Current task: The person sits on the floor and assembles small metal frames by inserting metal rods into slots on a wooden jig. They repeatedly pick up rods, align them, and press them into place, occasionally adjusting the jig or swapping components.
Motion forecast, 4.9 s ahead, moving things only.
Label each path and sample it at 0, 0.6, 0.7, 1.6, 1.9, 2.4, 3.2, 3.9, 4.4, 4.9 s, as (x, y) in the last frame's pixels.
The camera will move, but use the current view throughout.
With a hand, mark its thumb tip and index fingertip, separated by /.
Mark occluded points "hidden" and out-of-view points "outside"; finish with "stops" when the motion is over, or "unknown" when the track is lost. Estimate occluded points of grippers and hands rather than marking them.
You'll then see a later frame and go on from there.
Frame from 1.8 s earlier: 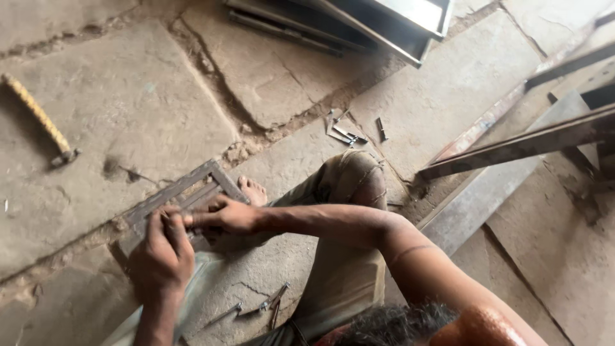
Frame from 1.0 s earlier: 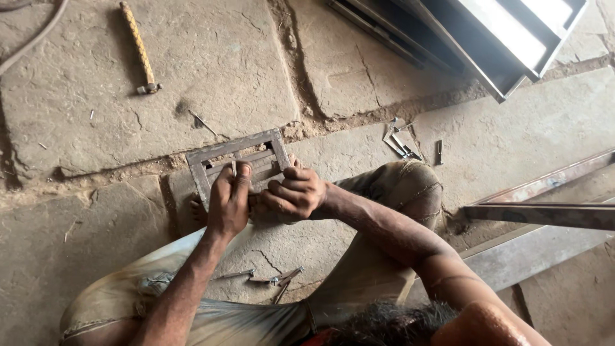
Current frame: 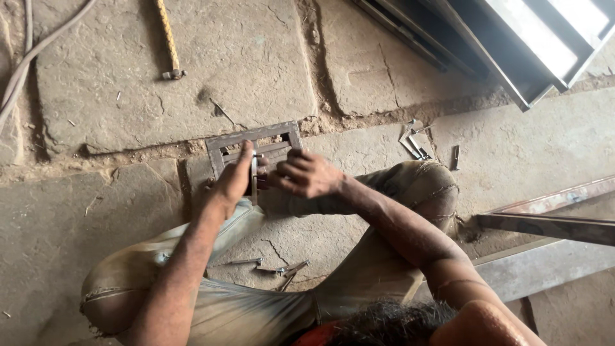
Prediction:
flat metal strip with nut: (254, 179) (259, 173) (261, 172) (265, 177) (267, 178) (241, 161) (244, 167) (241, 160) (240, 162) hidden
left hand: (240, 146)/(261, 168) (254, 159)/(249, 176) (272, 176)/(252, 182) (256, 157)/(248, 172) (276, 191)/(262, 170) (251, 151)/(257, 175) (255, 157)/(248, 178) (251, 154)/(252, 166) (249, 149)/(246, 170) (247, 156)/(252, 170)
right hand: (275, 182)/(273, 172) (272, 183)/(272, 175) (268, 174)/(265, 177) (272, 174)/(266, 177) (272, 168)/(264, 179) (273, 186)/(272, 173) (271, 190)/(270, 173) (268, 187)/(268, 169) (265, 187)/(261, 168) (268, 187)/(267, 174)

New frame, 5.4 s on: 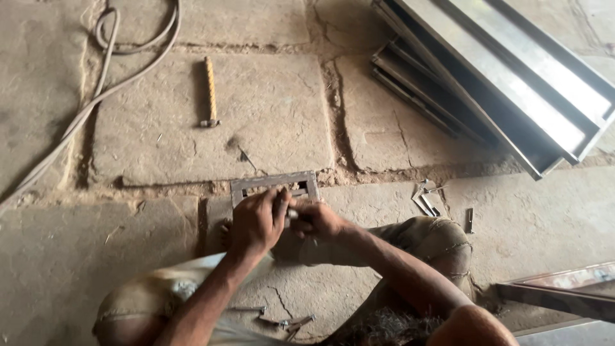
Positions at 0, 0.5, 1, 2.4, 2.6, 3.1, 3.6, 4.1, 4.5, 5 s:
small T-handle tap wrench: (293, 213) (278, 200) (279, 202) (293, 193) (296, 188) (290, 189) (304, 184) (296, 191) (285, 187) (304, 200)
left hand: (285, 195)/(280, 201) (262, 176)/(277, 189) (260, 182)/(272, 201) (274, 166)/(282, 188) (270, 168)/(281, 188) (278, 166)/(283, 181) (287, 177)/(285, 176) (276, 175)/(280, 187) (267, 170)/(272, 182) (296, 194)/(285, 193)
right hand: (293, 204)/(285, 204) (288, 213)/(289, 195) (282, 226)/(282, 209) (308, 196)/(303, 174) (311, 184)/(306, 183) (305, 191)/(297, 178) (308, 184)/(306, 170) (309, 183)/(304, 187) (297, 200)/(299, 178) (308, 180)/(302, 195)

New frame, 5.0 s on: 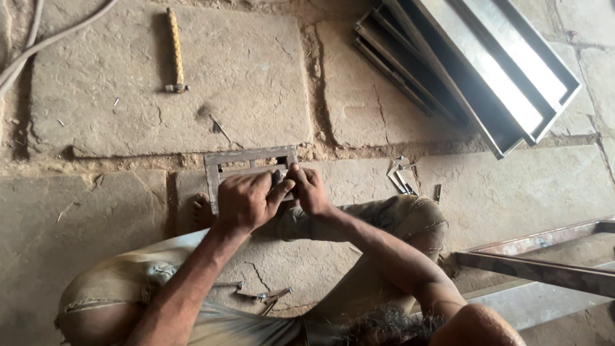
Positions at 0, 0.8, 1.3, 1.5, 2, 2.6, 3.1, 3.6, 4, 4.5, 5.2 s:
small T-handle tap wrench: (288, 184) (276, 174) (271, 180) (264, 177) (297, 180) (266, 168) (281, 188) (269, 183) (278, 168) (271, 173) (263, 189)
flat metal strip with nut: (277, 178) hidden hidden hidden (280, 156) (272, 161) (264, 166) hidden hidden hidden hidden
left hand: (284, 180)/(270, 178) (253, 159)/(255, 173) (255, 162)/(258, 174) (237, 158)/(251, 172) (283, 160)/(274, 172) (239, 149)/(254, 165) (270, 171)/(268, 180) (246, 156)/(256, 168) (244, 144)/(260, 158) (240, 151)/(259, 165) (258, 167)/(257, 186)
right hand: (293, 164)/(285, 179) (291, 173)/(287, 170) (290, 176)/(286, 168) (280, 187)/(280, 166) (305, 161)/(293, 175) (281, 175)/(280, 160) (283, 177)/(275, 190) (279, 198)/(274, 152) (280, 177)/(264, 165) (279, 180)/(273, 148) (271, 204)/(260, 186)

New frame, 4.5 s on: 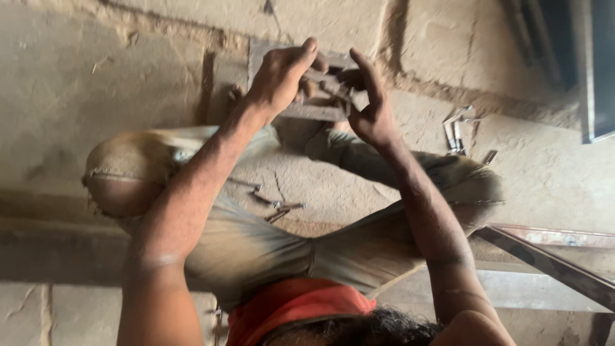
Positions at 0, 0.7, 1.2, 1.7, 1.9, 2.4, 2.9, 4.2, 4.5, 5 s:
small T-handle tap wrench: (332, 88) (314, 105) hidden hidden hidden hidden (308, 103) (312, 102) (334, 120) (308, 105)
flat metal strip with nut: hidden hidden hidden hidden hidden hidden (322, 83) (335, 87) (341, 80) (321, 84)
left hand: (312, 48)/(322, 74) (318, 78)/(308, 100) (321, 82)/(307, 105) (327, 87)/(311, 106) (324, 85)/(310, 106) (334, 78)/(326, 91) (327, 77)/(319, 91) (333, 85)/(322, 98) (336, 79)/(330, 93) (323, 80)/(317, 93)
right hand: (337, 99)/(344, 58) (318, 124)/(310, 101) (309, 123)/(309, 107) (307, 121)/(306, 110) (305, 120)/(309, 108) (314, 115)/(316, 99) (299, 115)/(301, 93) (310, 114)/(310, 104) (332, 119)/(317, 115) (309, 123)/(306, 105)

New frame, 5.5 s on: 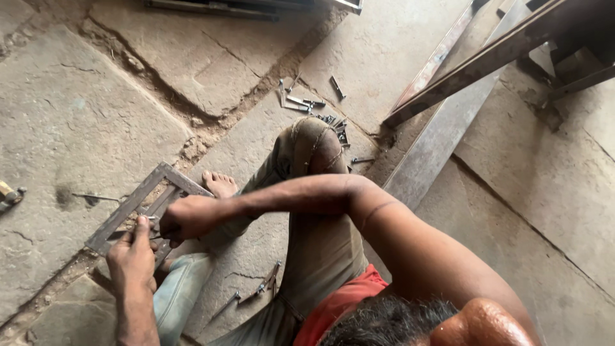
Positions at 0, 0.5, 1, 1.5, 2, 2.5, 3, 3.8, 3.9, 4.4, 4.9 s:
small T-handle tap wrench: (161, 235) (167, 243) (153, 237) (166, 237) (162, 240) (161, 234) (157, 233) (163, 245) (162, 250) stops
flat metal strip with nut: (150, 219) (144, 218) (136, 218) (146, 218) (138, 220) (135, 218) (131, 221) (121, 236) (122, 237) stops
left hand: (143, 219)/(152, 233) (147, 225)/(158, 245) (132, 217)/(146, 227) (144, 218)/(155, 239) (140, 227)/(151, 233) (131, 226)/(146, 229) (130, 228)/(146, 228) (131, 236)/(148, 232) stops
right hand: (172, 241)/(171, 239) (179, 249)/(177, 247) (166, 255)/(150, 226) (172, 247)/(171, 229) (166, 249)/(152, 235) (163, 249)/(150, 229) (166, 248)/(151, 238) (163, 256)/(156, 243) (158, 264)/(151, 253) (157, 264)/(152, 259) (165, 258)/(159, 250)

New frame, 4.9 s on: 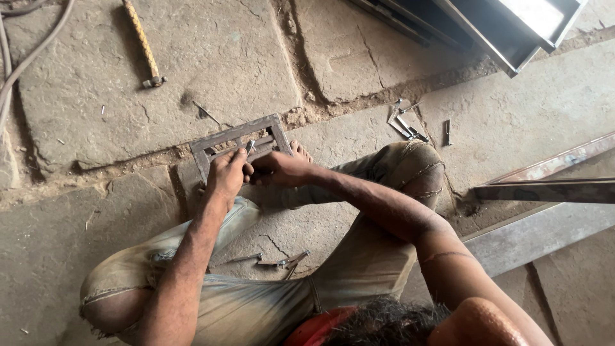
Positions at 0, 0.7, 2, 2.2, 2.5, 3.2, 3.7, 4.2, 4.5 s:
small T-handle tap wrench: (258, 177) (257, 162) (340, 92) (354, 80) (497, 44) (423, 55) (418, 62) (421, 64) (425, 59)
flat metal strip with nut: (250, 148) (250, 137) (312, 246) stops
left hand: (242, 151)/(252, 155) (240, 143)/(249, 148) (285, 202)/(273, 189) (286, 203)/(276, 193) (289, 201)/(281, 185) (199, 139)/(212, 149) stops
right hand: (254, 183)/(251, 175) (263, 182)/(266, 169) (297, 102)/(291, 105) (359, 57)/(356, 59) (487, 30)/(508, 33) (480, 57)/(434, 47) (475, 57)/(431, 54) (474, 56)/(431, 49) (476, 53)/(433, 47)

